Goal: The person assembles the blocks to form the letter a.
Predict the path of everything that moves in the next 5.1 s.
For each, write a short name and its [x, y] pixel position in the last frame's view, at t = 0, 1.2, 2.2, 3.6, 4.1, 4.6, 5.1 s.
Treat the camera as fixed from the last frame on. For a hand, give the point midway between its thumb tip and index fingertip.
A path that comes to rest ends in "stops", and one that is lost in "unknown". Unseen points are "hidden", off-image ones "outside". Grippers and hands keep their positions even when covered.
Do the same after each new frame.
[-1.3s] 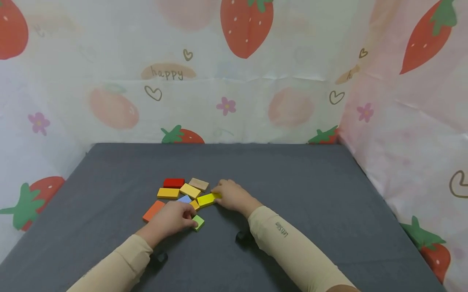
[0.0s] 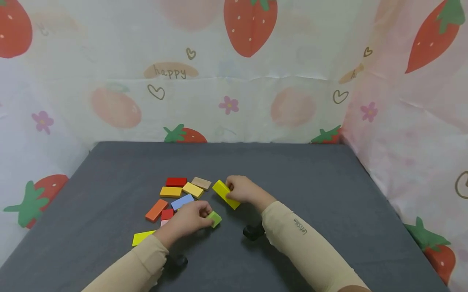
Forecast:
long yellow block: [226, 195] [257, 185] [258, 194] stops
small green square block: [214, 219] [258, 209] [259, 214] stops
left hand: [211, 214] [252, 204] [252, 210] [251, 207] [221, 189] [199, 175] [199, 178]
right hand: [225, 190] [254, 182] [256, 190] [257, 194] stops

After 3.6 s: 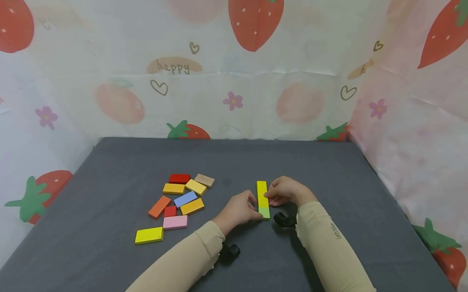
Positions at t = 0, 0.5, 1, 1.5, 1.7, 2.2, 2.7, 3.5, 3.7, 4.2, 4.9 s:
natural wood block: [205, 180] [205, 180] [205, 180] [205, 181] [205, 181] [205, 182] [208, 180] [222, 174] [232, 177] [242, 181] [247, 182]
left hand: [255, 205] [225, 187] [202, 172] [202, 175] [202, 175] [201, 177] [202, 179] [216, 171] [224, 173] [235, 175] [239, 179]

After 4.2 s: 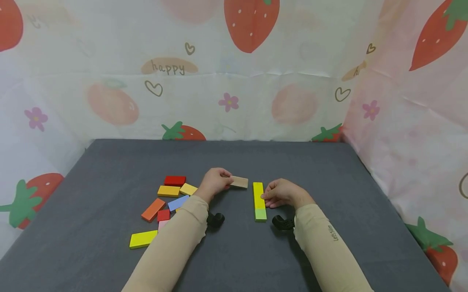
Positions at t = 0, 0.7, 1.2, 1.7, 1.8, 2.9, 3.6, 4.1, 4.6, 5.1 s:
left hand: [231, 176] [235, 180] [235, 180] [236, 180] [236, 180] [199, 178] [190, 184] [190, 188] [191, 189] [196, 183]

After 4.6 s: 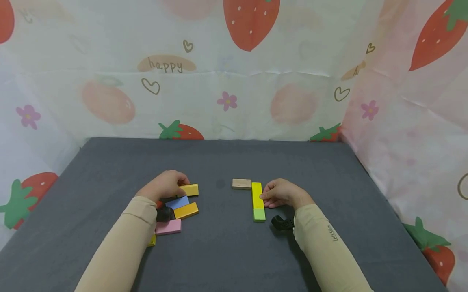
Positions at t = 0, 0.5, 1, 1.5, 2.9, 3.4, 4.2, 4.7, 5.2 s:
pale yellow block: [189, 190] [194, 185] [212, 182] [221, 181] stops
left hand: [189, 189] [194, 183] [211, 178] [218, 177] [220, 180] [211, 176] [191, 193] [190, 200] [191, 211]

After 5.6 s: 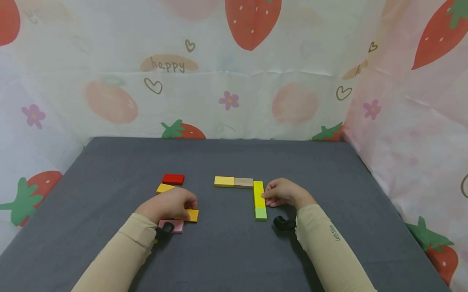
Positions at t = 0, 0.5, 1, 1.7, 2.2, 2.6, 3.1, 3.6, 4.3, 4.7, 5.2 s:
yellow-orange block: [188, 216] [190, 214] [206, 206] [250, 228] [258, 232] [260, 235] [261, 232] stops
left hand: [193, 212] [194, 208] [210, 200] [247, 215] [253, 220] [251, 231] [254, 236] [255, 238] [254, 234] [254, 234] [237, 214]

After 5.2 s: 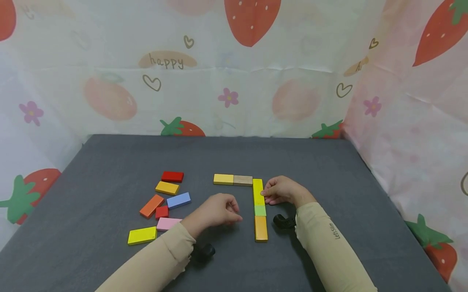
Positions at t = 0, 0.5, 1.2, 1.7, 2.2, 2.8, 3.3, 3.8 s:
blue block: [178, 200] [179, 200] [179, 200] [180, 201] [185, 200] [215, 194] [232, 199] [240, 203]
left hand: [237, 211] [201, 192] [180, 194] [180, 199] [186, 200] [213, 190] [229, 194] [236, 197]

